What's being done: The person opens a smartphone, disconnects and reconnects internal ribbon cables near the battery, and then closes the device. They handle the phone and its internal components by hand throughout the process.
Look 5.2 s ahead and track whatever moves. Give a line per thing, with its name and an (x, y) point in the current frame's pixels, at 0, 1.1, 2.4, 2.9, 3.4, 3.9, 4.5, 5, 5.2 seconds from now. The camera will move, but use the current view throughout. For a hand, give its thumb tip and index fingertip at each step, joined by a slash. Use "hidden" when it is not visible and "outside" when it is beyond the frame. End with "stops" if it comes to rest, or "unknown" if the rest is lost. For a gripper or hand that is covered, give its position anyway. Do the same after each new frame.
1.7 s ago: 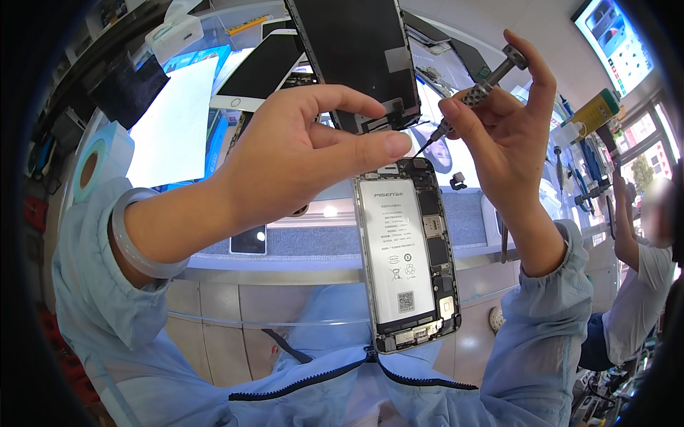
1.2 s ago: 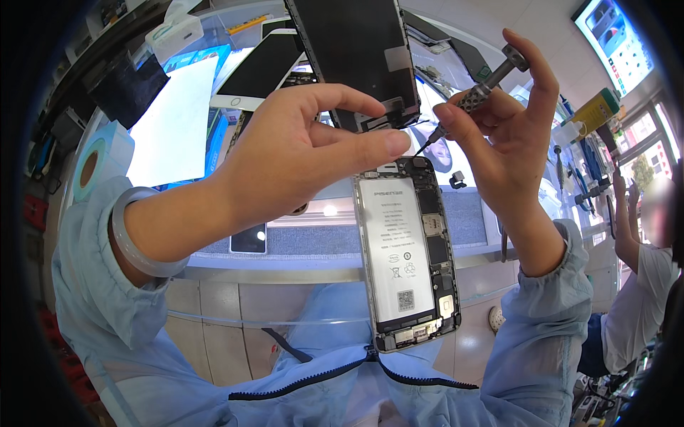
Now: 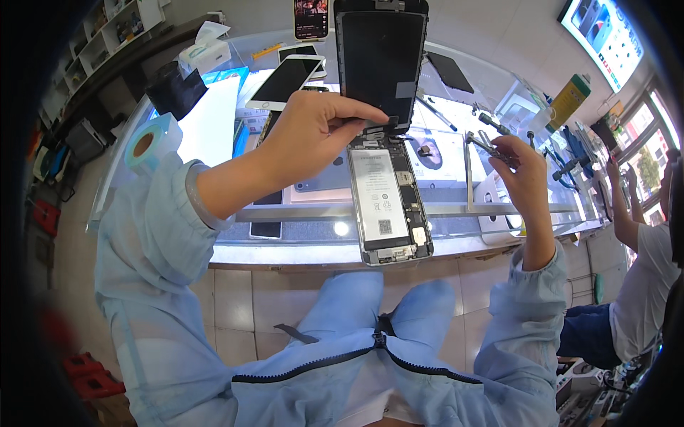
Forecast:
silver precision screwdriver: (492, 149) hidden hidden hidden hidden hidden (498, 172) stops
left hand: (358, 126)/(381, 119) (364, 107)/(365, 107) (364, 110)/(366, 102) (369, 112)/(366, 109) (368, 112)/(366, 111) (366, 114)/(364, 113) stops
right hand: (492, 159)/(493, 144) (422, 108)/(419, 96) (412, 160)/(407, 152) stops

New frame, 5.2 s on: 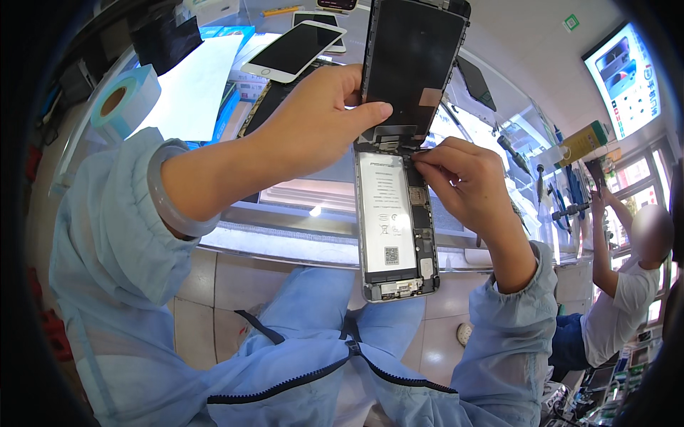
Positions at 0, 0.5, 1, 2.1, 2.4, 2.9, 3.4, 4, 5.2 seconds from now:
left hand: (387, 111)/(386, 107) (385, 114)/(387, 106) (384, 109)/(384, 111) (383, 107)/(378, 115) (384, 106)/(381, 110) (385, 109)/(384, 112) (390, 119)/(401, 102) (386, 132)/(384, 121) unknown
right hand: (423, 169)/(421, 162) (422, 169)/(422, 163) (424, 165)/(423, 159) (427, 168)/(426, 161) (421, 169)/(422, 164) (423, 167)/(419, 160) (440, 170)/(435, 161) (425, 177)/(425, 170) (427, 167)/(429, 157)

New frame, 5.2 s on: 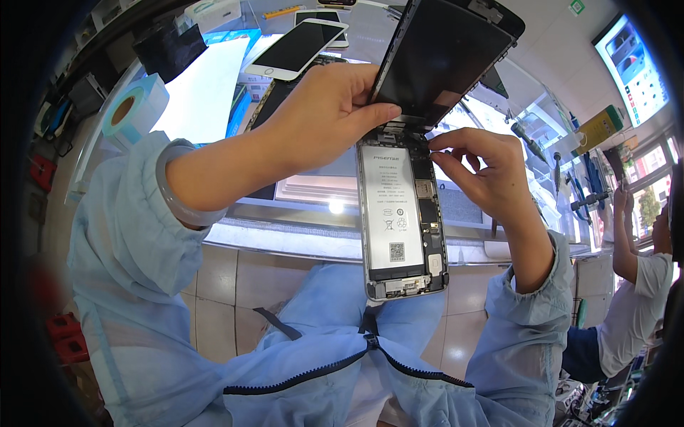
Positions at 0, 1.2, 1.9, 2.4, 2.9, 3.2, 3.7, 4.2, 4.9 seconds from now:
right hand: (437, 156)/(438, 147) (437, 155)/(439, 147) (432, 150)/(436, 139) (432, 152)/(441, 141) (431, 157)/(435, 141) (430, 159)/(430, 143) (428, 159)/(428, 142) (427, 161)/(428, 144) (461, 131)/(464, 121)

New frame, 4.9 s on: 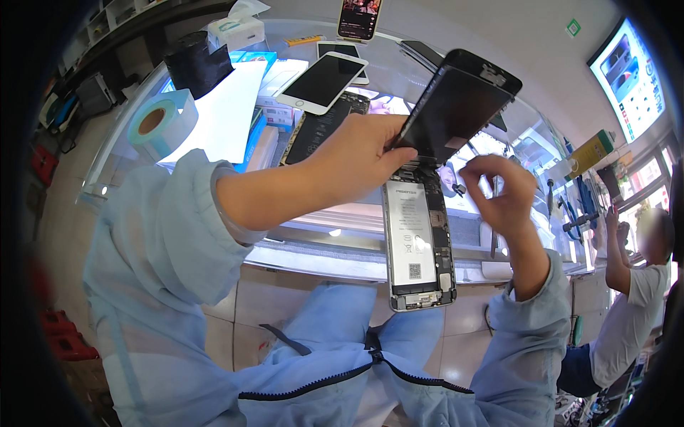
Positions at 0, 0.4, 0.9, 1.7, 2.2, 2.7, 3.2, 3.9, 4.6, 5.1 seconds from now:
right hand: (467, 167)/(470, 159) (405, 43)/(405, 24) (368, 44)/(371, 13) (487, 163)/(488, 163) (451, 198)/(454, 187) (450, 194)/(452, 188) (454, 204)/(451, 197) (454, 209)/(449, 201) (449, 199)/(447, 183) (447, 198)/(445, 182)

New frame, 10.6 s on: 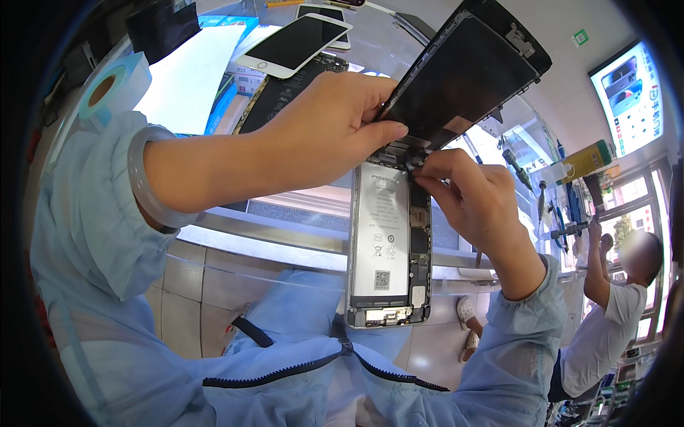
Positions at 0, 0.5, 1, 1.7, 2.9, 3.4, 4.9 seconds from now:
right hand: (424, 180)/(432, 169) (430, 181)/(442, 178) (428, 187)/(438, 183) (431, 191)/(435, 175) (432, 194)/(432, 175) (435, 201)/(428, 186) (444, 184)/(448, 172)

